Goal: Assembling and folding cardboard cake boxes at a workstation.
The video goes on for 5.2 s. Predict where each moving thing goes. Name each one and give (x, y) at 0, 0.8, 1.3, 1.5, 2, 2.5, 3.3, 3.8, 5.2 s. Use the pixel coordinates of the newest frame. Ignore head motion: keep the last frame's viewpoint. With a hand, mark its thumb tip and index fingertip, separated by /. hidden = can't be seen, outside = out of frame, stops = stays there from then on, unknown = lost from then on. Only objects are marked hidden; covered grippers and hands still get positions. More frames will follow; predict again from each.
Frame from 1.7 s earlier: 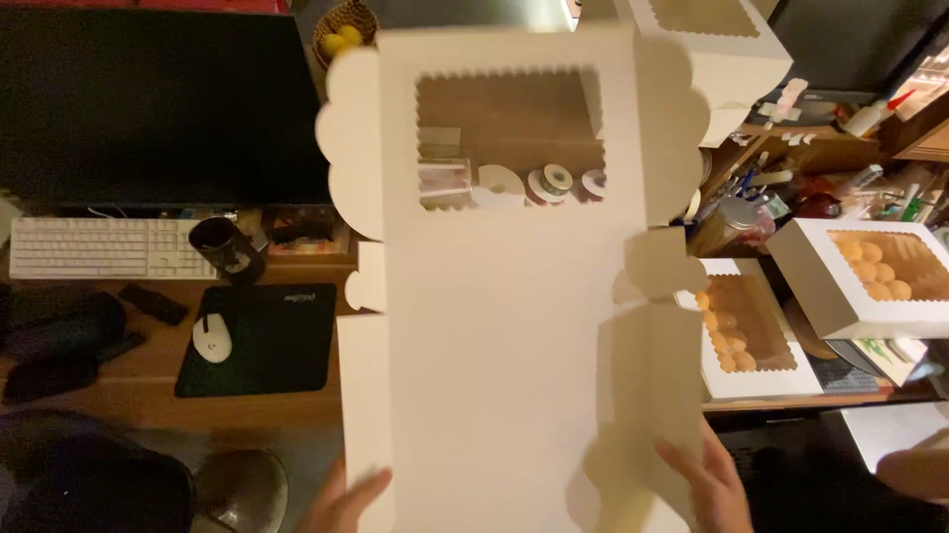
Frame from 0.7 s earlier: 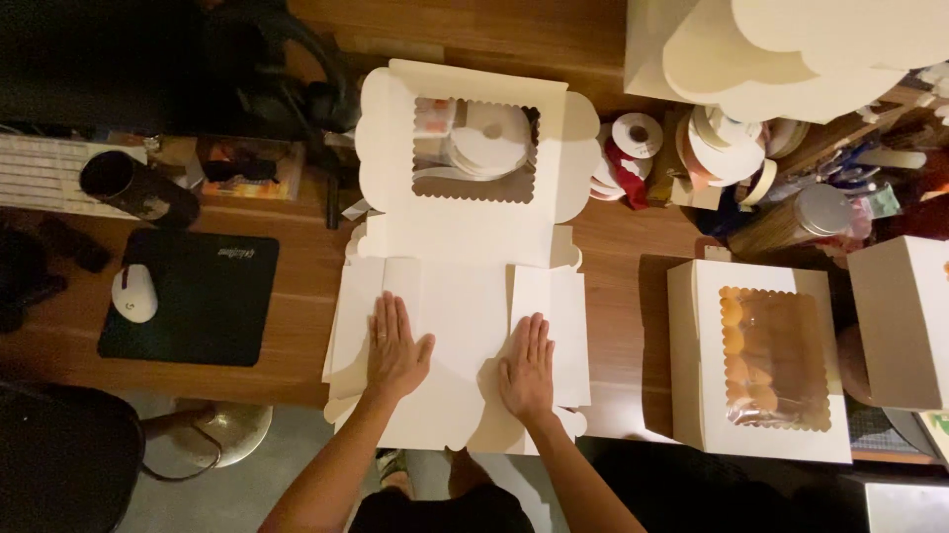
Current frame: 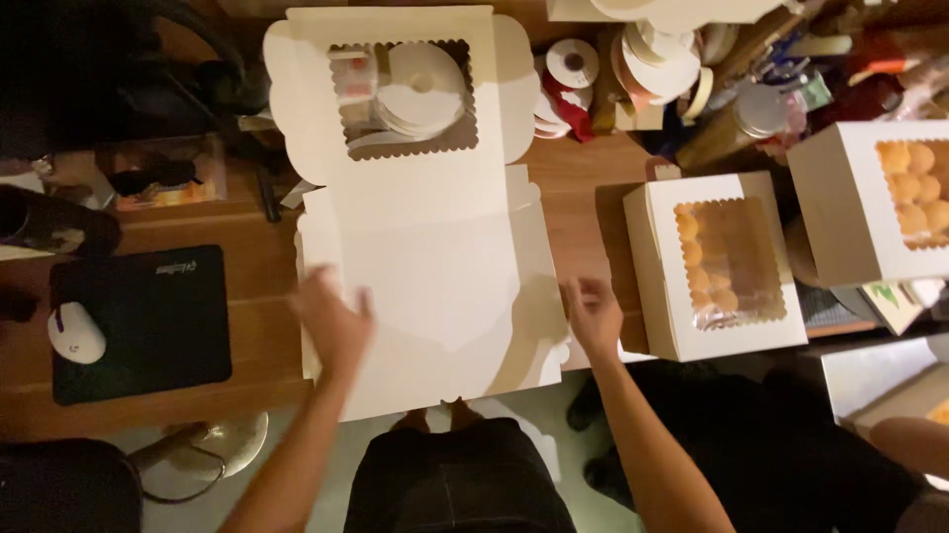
white cardboard cake box with scalloped window lid: (420, 219) (422, 220) (421, 200) (423, 199) (402, 219) (429, 214) (444, 222) (442, 226) (418, 221)
left hand: (368, 292)/(335, 268) (469, 391)/(503, 342) (356, 387)/(339, 388) (359, 384)/(340, 373) (329, 405)/(322, 401) (560, 313)/(526, 288) (542, 299)/(534, 308) (542, 306)/(533, 310) (511, 328)/(502, 320)
right hand: (569, 282)/(582, 282) (520, 381)/(528, 349) (392, 369)/(386, 328) (378, 367)/(360, 332) (456, 364)/(472, 355) (561, 357)/(553, 365) (550, 338)/(548, 321) (544, 326)/(547, 316) (545, 303)/(556, 295)

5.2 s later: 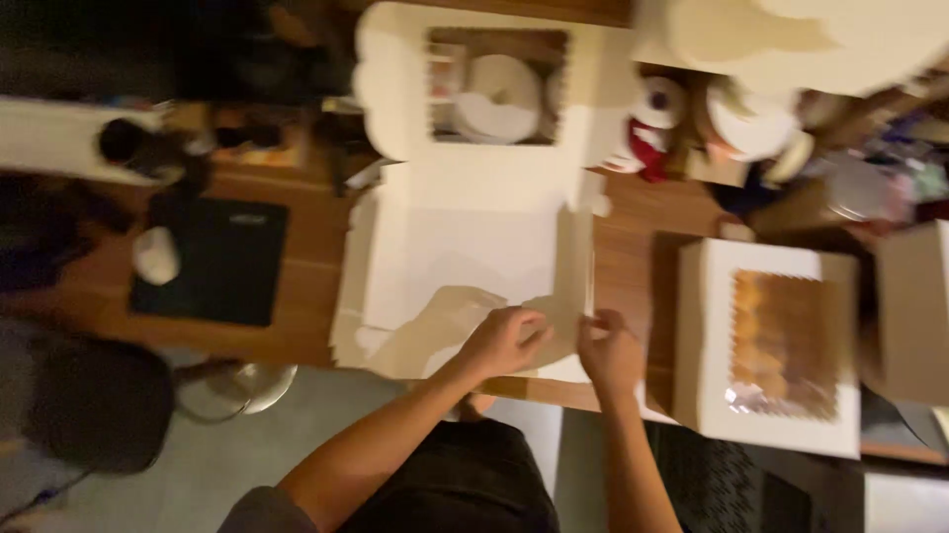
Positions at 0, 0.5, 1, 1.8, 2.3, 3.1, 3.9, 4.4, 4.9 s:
white cardboard cake box with scalloped window lid: (482, 207) (476, 204) (466, 208) (468, 207) (463, 204) (464, 208) (504, 215) (511, 225) (500, 236)
left hand: (546, 332)/(539, 322) (375, 351)/(363, 333) (368, 353)/(369, 318) (383, 325)/(376, 296) (384, 333)/(383, 329) (371, 313)/(376, 294) (601, 257)/(591, 264) (587, 279)/(583, 292) (588, 277)/(578, 295)
right hand: (586, 317)/(600, 313) (345, 295)/(397, 275) (392, 290)/(395, 304) (388, 295)/(397, 309) (378, 293)/(387, 307) (404, 326)/(398, 314) (613, 210)/(622, 219) (605, 242)/(603, 257) (589, 265)/(598, 277)

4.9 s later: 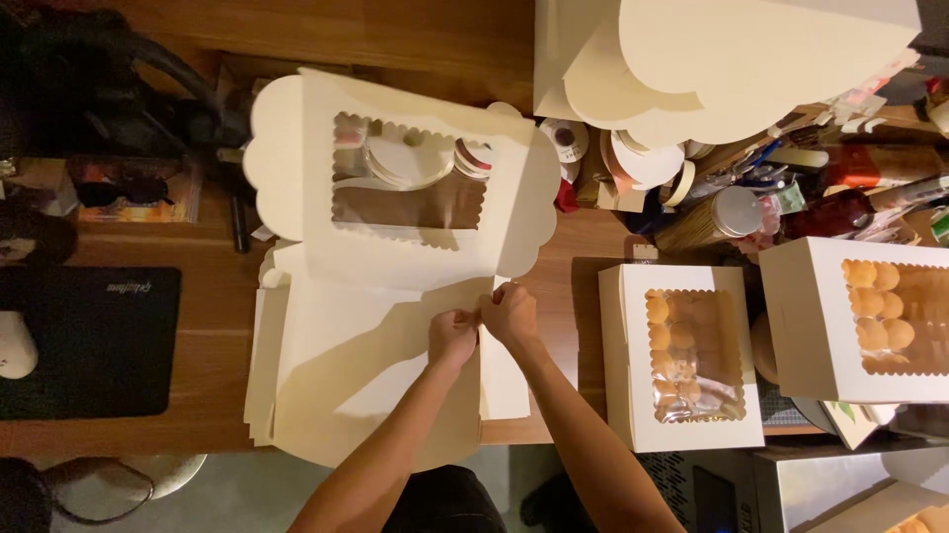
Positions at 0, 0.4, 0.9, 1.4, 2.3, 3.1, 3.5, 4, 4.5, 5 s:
white cardboard cake box with scalloped window lid: (393, 278) (391, 279) (397, 279) (388, 290) (408, 286) (410, 284) (404, 293) (401, 296) (389, 301) (369, 294)
left hand: (484, 309)/(478, 328) (484, 338)/(479, 329) (479, 327)/(474, 328) (482, 327)/(482, 330) (493, 320)/(487, 326) (494, 310)/(493, 311) (496, 312)/(493, 311) (479, 298)/(472, 305) (292, 270)/(282, 248) (308, 269)/(303, 272)
right hand: (485, 297)/(496, 307) (488, 292)/(498, 301) (487, 297)/(493, 305) (490, 299)/(493, 308) (501, 301)/(504, 319) (502, 308)/(499, 318) (498, 305)/(498, 318) (498, 305)/(498, 296) (326, 337)/(356, 314) (305, 315)/(303, 313)

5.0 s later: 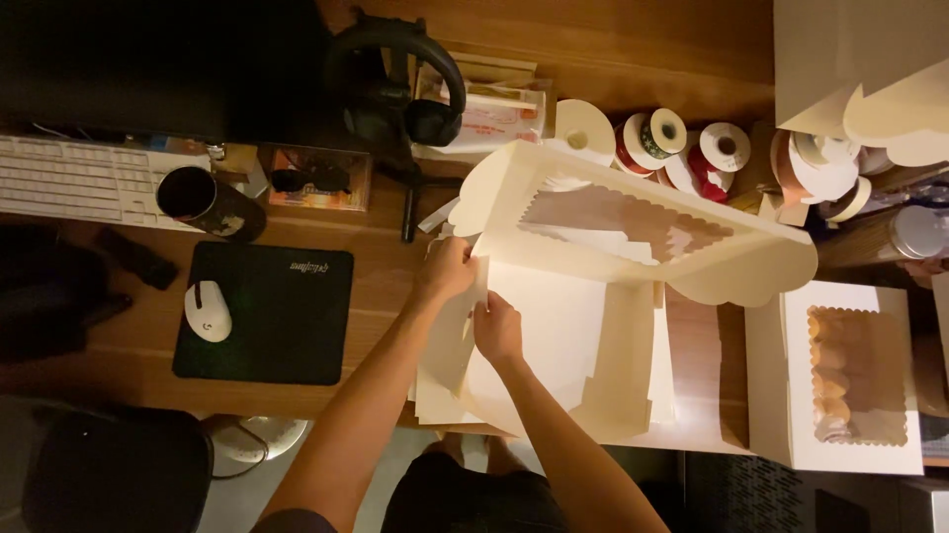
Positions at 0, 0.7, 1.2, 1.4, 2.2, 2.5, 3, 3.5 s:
white cardboard cake box with scalloped window lid: (578, 284) (581, 278) (582, 269) (581, 271) (580, 292) (584, 283) (580, 297) (531, 298)
left hand: (478, 255)/(470, 258) (482, 262)/(478, 261) (484, 251)/(474, 255) (482, 251)/(472, 258) (479, 271)/(465, 274) (481, 258)/(470, 276) (480, 273)/(469, 281) (383, 339)/(366, 320)
right hand: (479, 299)/(472, 297) (483, 297)/(473, 292) (476, 298)/(470, 289) (474, 302)/(468, 283) (474, 299)/(476, 301) (468, 295)/(477, 311) (471, 302)/(477, 306) (426, 366)/(424, 368)

